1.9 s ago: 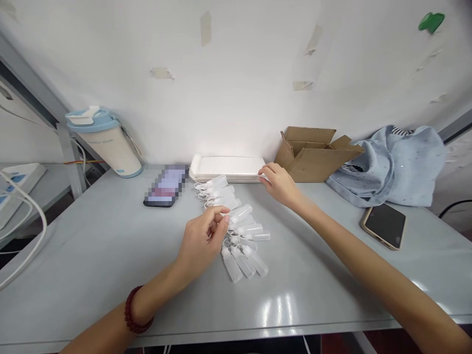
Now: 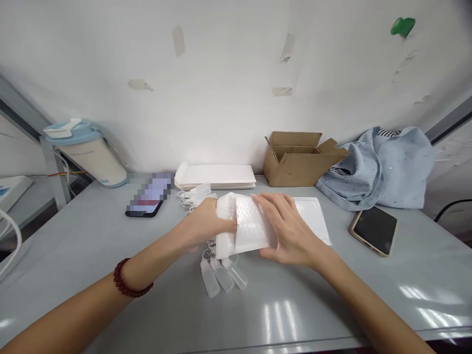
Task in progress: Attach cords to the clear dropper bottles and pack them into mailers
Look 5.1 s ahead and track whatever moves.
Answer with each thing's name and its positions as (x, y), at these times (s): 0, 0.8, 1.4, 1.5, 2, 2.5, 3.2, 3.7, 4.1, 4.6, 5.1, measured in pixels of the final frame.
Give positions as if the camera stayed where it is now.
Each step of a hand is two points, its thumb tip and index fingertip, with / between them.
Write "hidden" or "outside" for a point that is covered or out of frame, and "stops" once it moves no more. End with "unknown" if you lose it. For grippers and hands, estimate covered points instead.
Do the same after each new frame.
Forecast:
white bubble mailer: (271, 224) (280, 208) (277, 210) (277, 211) (275, 215) (269, 220) (267, 224) (270, 213) (271, 214) (269, 224) (269, 227)
clear dropper bottle with cord: hidden (223, 223) (222, 224) (222, 223) (216, 211) (223, 216) hidden hidden hidden hidden hidden
clear dropper bottle with cord: (232, 238) (232, 238) (232, 238) (232, 238) (232, 238) (232, 238) (233, 238) (234, 238) (228, 225) (226, 225) hidden
left hand: (239, 225)/(242, 221) (211, 233)/(203, 237) (215, 228)/(209, 234) (220, 231)/(211, 234) (213, 223)/(206, 226) (212, 223)/(219, 214) (219, 227)/(227, 229) (220, 251)/(215, 264) (211, 220)/(211, 231) (218, 227)/(223, 224) (222, 232)/(229, 236)
right hand: (258, 242)/(252, 197) (267, 213)/(264, 190) (266, 215)/(261, 194) (266, 216)/(261, 194) (266, 219)/(258, 198) (261, 227)/(249, 205) (256, 233)/(245, 208) (263, 220)/(257, 193) (265, 221)/(255, 198) (259, 232)/(246, 212) (258, 235)/(243, 215)

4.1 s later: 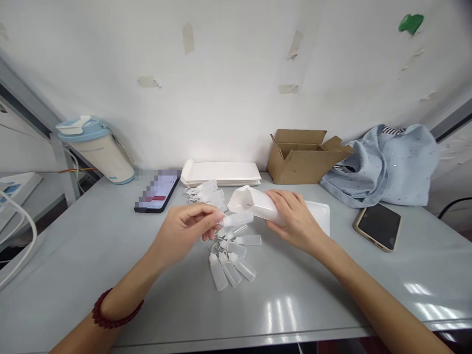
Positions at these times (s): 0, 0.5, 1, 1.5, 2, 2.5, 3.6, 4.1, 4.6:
white bubble mailer: (279, 209) (279, 219) (279, 221) (280, 210) (279, 211) (279, 214) (274, 224) (271, 232) (283, 225)
clear dropper bottle with cord: (244, 268) (244, 268) (244, 268) (245, 269) (245, 229) (229, 213) hidden hidden hidden
left hand: (221, 214)/(221, 225) (227, 222)/(231, 218) (231, 226)/(238, 230) (215, 250)/(230, 251) (226, 233)/(225, 241) (210, 215)/(211, 220) (224, 218)/(217, 223) (232, 218)/(222, 245) (235, 233)/(249, 223)
right hand: (272, 217)/(262, 194) (266, 227)/(254, 207) (265, 230)/(251, 211) (273, 216)/(264, 195) (273, 216)/(263, 196) (271, 218)/(261, 199) (266, 235)/(253, 207) (262, 232)/(243, 216) (269, 227)/(249, 221)

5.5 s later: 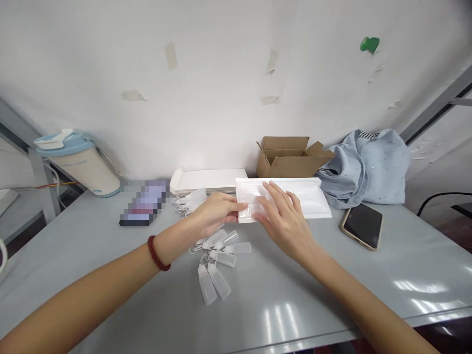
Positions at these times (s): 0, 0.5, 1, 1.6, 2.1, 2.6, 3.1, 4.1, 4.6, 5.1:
white bubble mailer: (208, 180) (208, 180) (210, 179) (212, 175) (235, 196) (250, 220) (252, 235) (266, 216) (267, 216) (268, 221)
clear dropper bottle with cord: (220, 283) (220, 283) (220, 283) (220, 283) (220, 283) (220, 283) (220, 283) (220, 283) (223, 268) (207, 219)
left hand: (251, 207)/(249, 214) (263, 207)/(265, 206) (223, 186)/(224, 188) (226, 178)/(226, 187) (220, 184)/(222, 179) (213, 216)/(217, 206) (221, 234)/(216, 236) (208, 258)/(221, 261) (209, 252)/(210, 261) (196, 216)/(194, 219)
right hand: (257, 212)/(259, 200) (277, 217)/(276, 211) (275, 214)/(276, 210) (253, 215)/(262, 193) (275, 209)/(260, 197) (250, 238)/(240, 204) (248, 249)/(236, 213) (260, 220)/(254, 200) (260, 221)/(254, 202) (261, 225)/(252, 206)

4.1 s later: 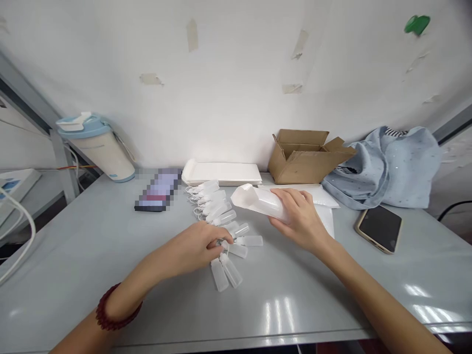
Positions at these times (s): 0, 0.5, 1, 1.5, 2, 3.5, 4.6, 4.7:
white bubble mailer: (283, 209) (283, 210) (284, 215) (280, 226) (285, 201) (275, 226) (280, 211) (280, 212)
clear dropper bottle with cord: (232, 272) (237, 258) (225, 209) hidden hidden hidden hidden hidden
clear dropper bottle with cord: (237, 250) (237, 250) (237, 250) (237, 250) (237, 250) (237, 250) (244, 231) (229, 212)
left hand: (221, 246)/(233, 251) (223, 241)/(223, 249) (212, 204)/(210, 208) (230, 217)/(233, 221) (212, 250)/(219, 254) (231, 223)/(240, 226) (223, 236)/(219, 244) (215, 221)/(212, 229)
right hand: (273, 214)/(269, 194) (273, 215)/(269, 195) (274, 219)/(266, 200) (266, 232)/(256, 211) (277, 208)/(278, 186) (263, 234)/(254, 212) (272, 218)/(266, 195) (272, 220)/(265, 196)

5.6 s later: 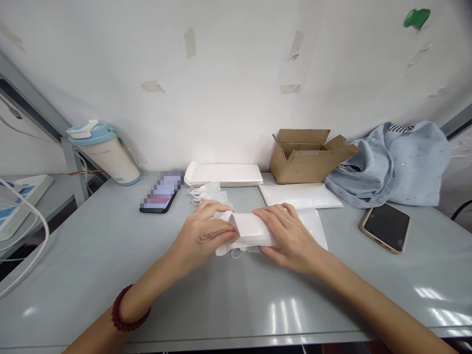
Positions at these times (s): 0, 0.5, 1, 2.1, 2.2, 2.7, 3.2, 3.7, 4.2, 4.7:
white bubble mailer: (273, 231) (269, 234) (272, 233) (287, 232) (288, 232) (315, 189) (304, 192) stops
white bubble mailer: (223, 173) (223, 173) (223, 173) (223, 173) (223, 173) (223, 173) (223, 173) (223, 173) (224, 171) (231, 167)
left hand: (233, 228)/(237, 238) (235, 232)/(239, 243) (230, 216)/(224, 240) (233, 236)/(248, 230) (232, 232)/(246, 228) (270, 199)/(269, 201) (280, 198)/(278, 200) (255, 189)/(256, 190) (233, 176)/(233, 177) (230, 173)/(234, 179)
right hand: (264, 239)/(251, 216) (261, 245)/(249, 220) (266, 235)/(248, 213) (265, 246)/(253, 238) (269, 246)/(256, 240) (296, 197)/(286, 192) (304, 204)/(291, 199) (311, 202)/(294, 195) (315, 204)/(297, 198) (286, 198)/(280, 183)

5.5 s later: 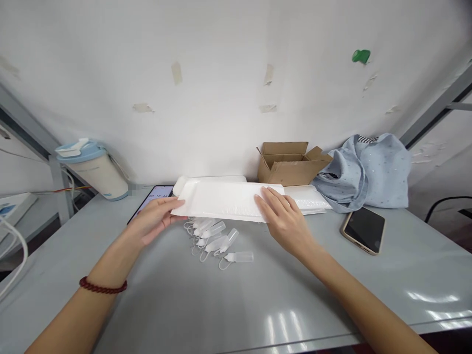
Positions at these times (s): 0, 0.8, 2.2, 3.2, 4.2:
white bubble mailer: (228, 200) (261, 237) (259, 233) (246, 259) (266, 224)
clear dropper bottle with cord: (241, 257) hidden (221, 232) hidden hidden
left hand: (188, 199)/(193, 198) (225, 240)/(225, 245) (219, 232)/(225, 230) (227, 240)/(223, 250) (213, 250)/(215, 248)
right hand: (275, 209)/(259, 198) (253, 254)/(238, 218) (258, 245)/(243, 215) (252, 276)/(227, 234) (263, 231)/(258, 210)

